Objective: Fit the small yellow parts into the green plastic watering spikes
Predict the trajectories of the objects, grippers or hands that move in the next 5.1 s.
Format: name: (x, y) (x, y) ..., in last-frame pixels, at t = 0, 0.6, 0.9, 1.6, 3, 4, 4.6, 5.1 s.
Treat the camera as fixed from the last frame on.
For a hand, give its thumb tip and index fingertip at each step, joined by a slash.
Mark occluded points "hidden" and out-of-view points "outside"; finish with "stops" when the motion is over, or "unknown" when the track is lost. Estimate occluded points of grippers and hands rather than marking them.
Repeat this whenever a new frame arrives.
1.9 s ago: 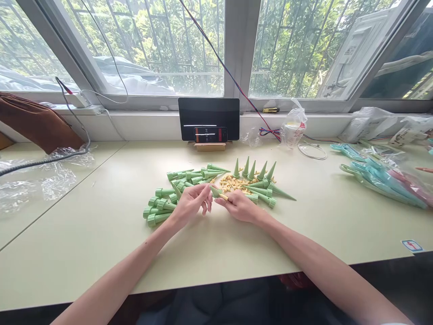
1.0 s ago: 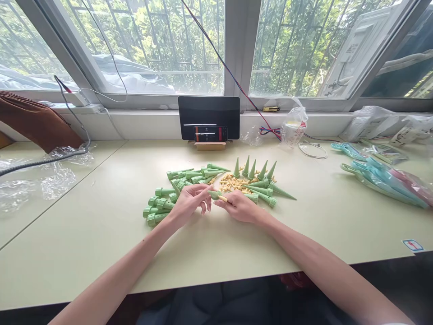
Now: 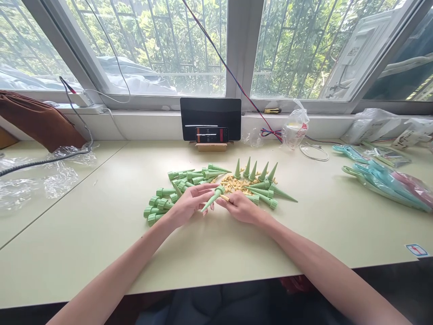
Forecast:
green plastic watering spike: (214, 198) (215, 197) (217, 196) (218, 194) (216, 191) (220, 191) (224, 190) (220, 191)
left hand: (215, 194)/(221, 185) (216, 195)/(220, 182) (218, 194)/(219, 180) (217, 196)/(219, 182) (215, 190)/(217, 187) (214, 193)/(219, 188) (218, 196)/(223, 192) (216, 194)/(223, 194)
right hand: (217, 201)/(226, 214) (218, 197)/(233, 208) (218, 195)/(233, 209) (217, 195)/(233, 213) (216, 200)/(232, 212) (219, 196)/(234, 215) (216, 203)/(233, 212) (217, 203)/(234, 210)

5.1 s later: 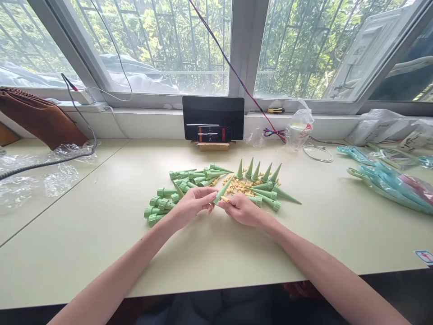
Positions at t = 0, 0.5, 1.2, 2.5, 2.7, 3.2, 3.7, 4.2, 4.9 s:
green plastic watering spike: (222, 191) (222, 188) (222, 189) (221, 188) (220, 189) (216, 194) (215, 200) (217, 200) (220, 198)
left hand: (218, 195)/(225, 195) (221, 196)/(223, 195) (218, 197)/(224, 198) (221, 197)/(223, 191) (221, 197)/(223, 192) (219, 189)/(223, 193) (221, 192)/(225, 193) (219, 195)/(223, 185) (220, 197)/(221, 178)
right hand: (218, 204)/(236, 211) (219, 202)/(238, 208) (220, 201)/(240, 207) (224, 191)/(239, 212) (226, 189)/(238, 212) (220, 197)/(239, 211) (219, 201)/(239, 208) (220, 198)/(239, 211) (224, 192)/(239, 213)

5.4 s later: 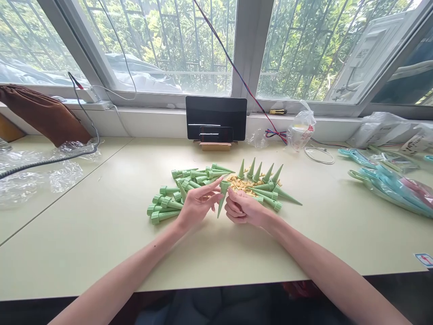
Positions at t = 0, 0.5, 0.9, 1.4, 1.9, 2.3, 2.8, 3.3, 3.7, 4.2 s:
left hand: (223, 196)/(223, 177) (223, 196)/(224, 177) (220, 190)/(224, 182) (219, 187)/(215, 203) (219, 185)/(225, 194) (221, 187)/(220, 201) (219, 189)/(222, 204) (218, 190)/(221, 201) (217, 191)/(222, 200) (219, 195)/(225, 200)
right hand: (228, 188)/(241, 210) (230, 186)/(242, 208) (225, 193)/(239, 212) (221, 199)/(238, 215) (219, 204)/(239, 209) (219, 206)/(233, 218) (221, 205)/(220, 219) (220, 203)/(226, 220) (220, 205)/(240, 213) (224, 197)/(237, 215)

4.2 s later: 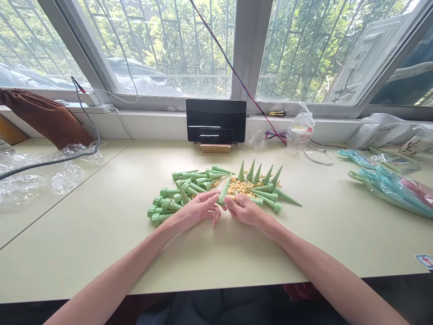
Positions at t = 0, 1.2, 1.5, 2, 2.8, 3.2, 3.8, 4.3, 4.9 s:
green plastic watering spike: (224, 191) (223, 188) (222, 191) (221, 195) (217, 202) (217, 204) (219, 201) (220, 200) (223, 194)
left hand: (218, 197)/(225, 202) (223, 201)/(228, 198) (222, 200)/(229, 194) (220, 199)/(228, 190) (224, 194)/(227, 200) (223, 195)/(226, 193) (222, 195)/(226, 186) (221, 195)/(224, 185) (222, 195)/(224, 183)
right hand: (224, 198)/(237, 216) (224, 197)/(241, 215) (224, 197)/(240, 218) (226, 193)/(240, 216) (218, 206)/(239, 212) (217, 207)/(238, 213) (217, 204)/(235, 220) (221, 199)/(233, 222) (224, 195)/(236, 218)

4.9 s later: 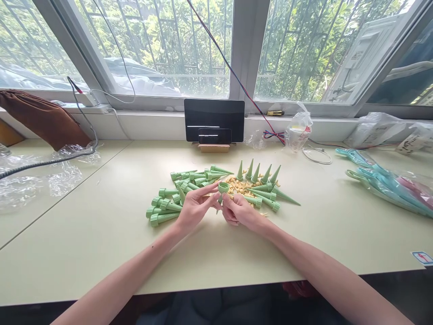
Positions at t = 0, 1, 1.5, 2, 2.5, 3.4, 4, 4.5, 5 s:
green plastic watering spike: (221, 194) (219, 196) (219, 203) (218, 207) (217, 208) (215, 205) stops
left hand: (221, 195)/(222, 183) (219, 188)/(222, 191) (221, 192)/(223, 187) (219, 189)/(221, 198) (219, 188)/(220, 202) (220, 191)/(219, 192) (218, 194)/(217, 194) (223, 202)/(210, 215) (224, 210)/(212, 221)
right hand: (222, 195)/(235, 218) (219, 199)/(231, 214) (224, 192)/(227, 206) (222, 196)/(227, 208) (222, 198)/(226, 210) (227, 186)/(228, 195) (231, 183)/(232, 193) (232, 189)/(227, 182) (229, 197)/(218, 188)

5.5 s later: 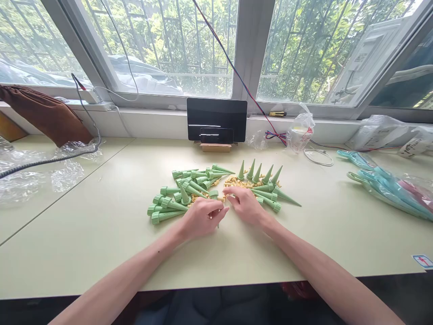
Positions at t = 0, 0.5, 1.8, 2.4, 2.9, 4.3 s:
left hand: (226, 209)/(213, 220) (224, 209)/(212, 219) (224, 205)/(213, 215) (223, 205)/(215, 216) (224, 205)/(213, 215) (219, 195)/(214, 206)
right hand: (230, 196)/(221, 194) (230, 199)/(221, 199) (231, 203)/(225, 202) (224, 205)/(226, 205) (229, 201)/(227, 202) (228, 188)/(228, 194)

